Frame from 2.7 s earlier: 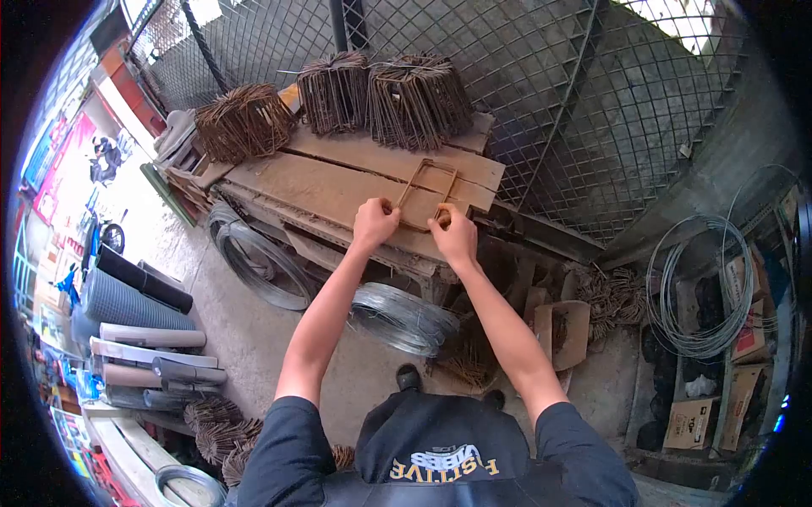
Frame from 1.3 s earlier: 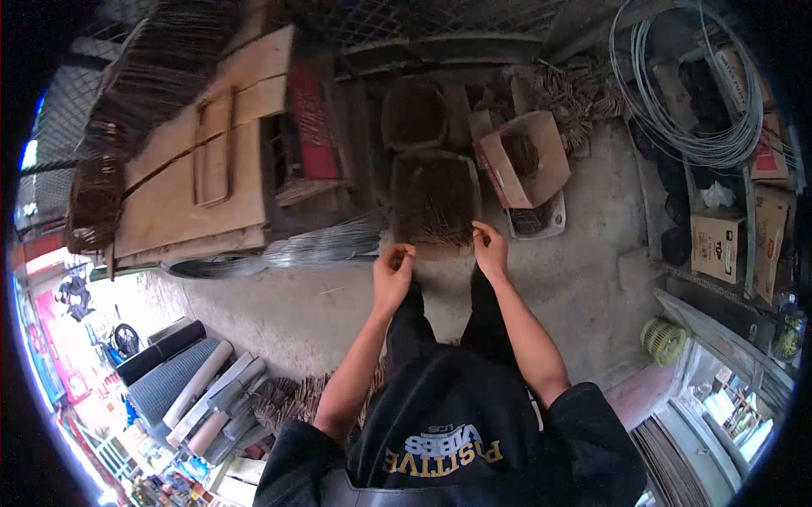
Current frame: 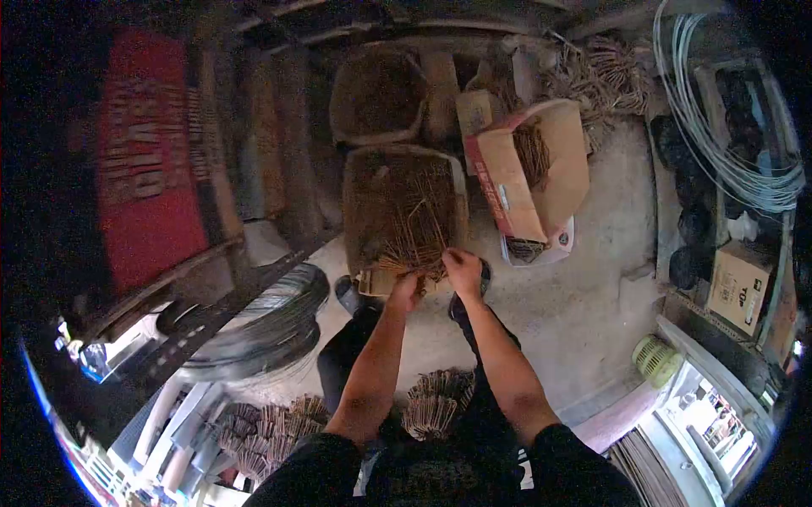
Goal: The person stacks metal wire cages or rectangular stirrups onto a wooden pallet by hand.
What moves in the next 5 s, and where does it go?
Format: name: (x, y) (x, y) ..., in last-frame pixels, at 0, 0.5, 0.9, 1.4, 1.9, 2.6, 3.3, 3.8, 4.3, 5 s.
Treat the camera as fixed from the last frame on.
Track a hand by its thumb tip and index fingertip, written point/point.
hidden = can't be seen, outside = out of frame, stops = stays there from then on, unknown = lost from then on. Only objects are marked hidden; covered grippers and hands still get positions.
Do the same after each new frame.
rusty rectangular wire stirrup: (424, 234) (395, 297) (109, 391) hidden hidden hidden hidden hidden hidden hidden
left hand: (420, 267)/(427, 272) (355, 383)/(353, 380) outside/(154, 495) unknown
right hand: (447, 251)/(451, 251) (429, 374)/(427, 370) outside/(226, 504) unknown

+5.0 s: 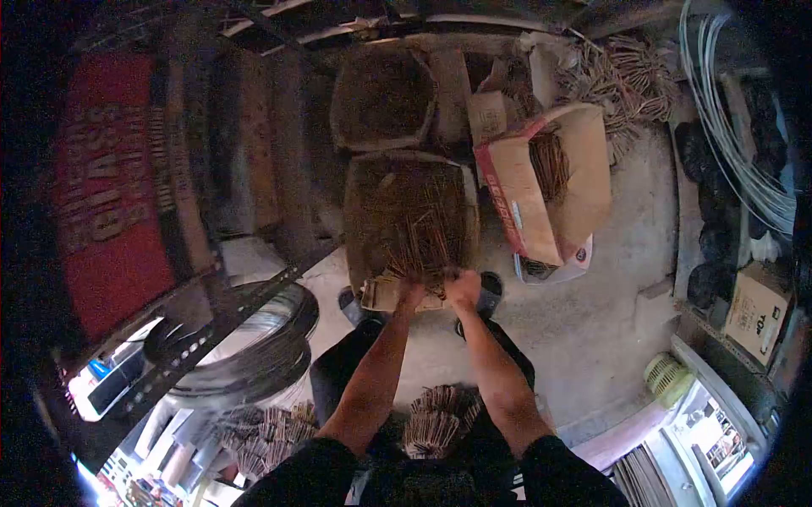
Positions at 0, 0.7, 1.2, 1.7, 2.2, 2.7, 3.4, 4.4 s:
rusty rectangular wire stirrup: (429, 246) (343, 353) hidden hidden hidden hidden hidden hidden
left hand: (417, 277)/(418, 279) (306, 463)/(305, 436) unknown
right hand: (447, 275)/(453, 272) (401, 437)/(405, 405) unknown

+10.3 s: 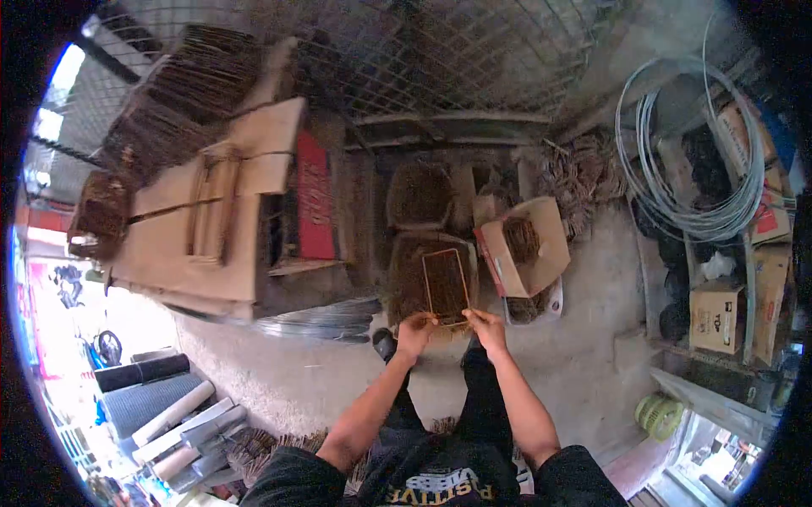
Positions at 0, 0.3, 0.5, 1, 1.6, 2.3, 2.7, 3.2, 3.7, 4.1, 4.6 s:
rusty rectangular wire stirrup: (445, 286) (403, 273) (348, 251) (210, 201) (216, 196) (212, 201) stops
left hand: (435, 318)/(435, 319) (383, 327)/(382, 318) (307, 333)/(306, 314) (179, 264)/(184, 256) (177, 249)/(178, 239) (201, 274)/(205, 266) (208, 278)/(201, 249) (410, 328)/(411, 310) (424, 316)/(429, 314) (437, 306)/(440, 304) (434, 312)/(433, 312)
right hand: (467, 312)/(464, 311) (428, 315)/(428, 306) (369, 319)/(382, 298) (206, 263)/(214, 256) (205, 255)/(210, 240) (214, 272)/(207, 252) (291, 279)/(287, 257) (469, 321)/(468, 314) (457, 322)/(461, 319) (447, 315)/(451, 309) (461, 310)/(462, 309)

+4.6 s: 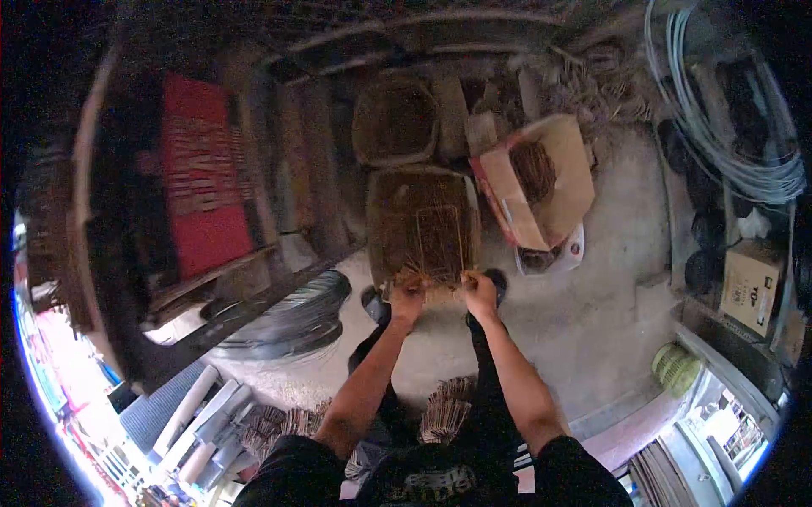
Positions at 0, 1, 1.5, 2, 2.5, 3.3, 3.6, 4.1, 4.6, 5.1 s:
rusty rectangular wire stirrup: (440, 245) (54, 299) (65, 253) stops
rusty rectangular wire stirrup: hidden hidden hidden hidden hidden hidden hidden (435, 254) (418, 259) (120, 371)
left hand: (425, 282)/(424, 280) (72, 399)/(65, 377) (62, 332)/(61, 315) (63, 329)/(66, 317) (142, 426)/(114, 414) (415, 306)/(414, 302) (425, 272)/(421, 268) (417, 275)/(414, 280) (406, 305)/(394, 300) (166, 458)/(158, 428)
right hand: (460, 277)/(462, 274) (97, 436)/(87, 427) (74, 361)/(73, 348) (73, 361)/(68, 341) (213, 404)/(207, 380) (453, 284)/(452, 279) (447, 274)/(452, 262) (449, 274)/(459, 274) (448, 294)/(454, 290) (248, 457)/(248, 428)

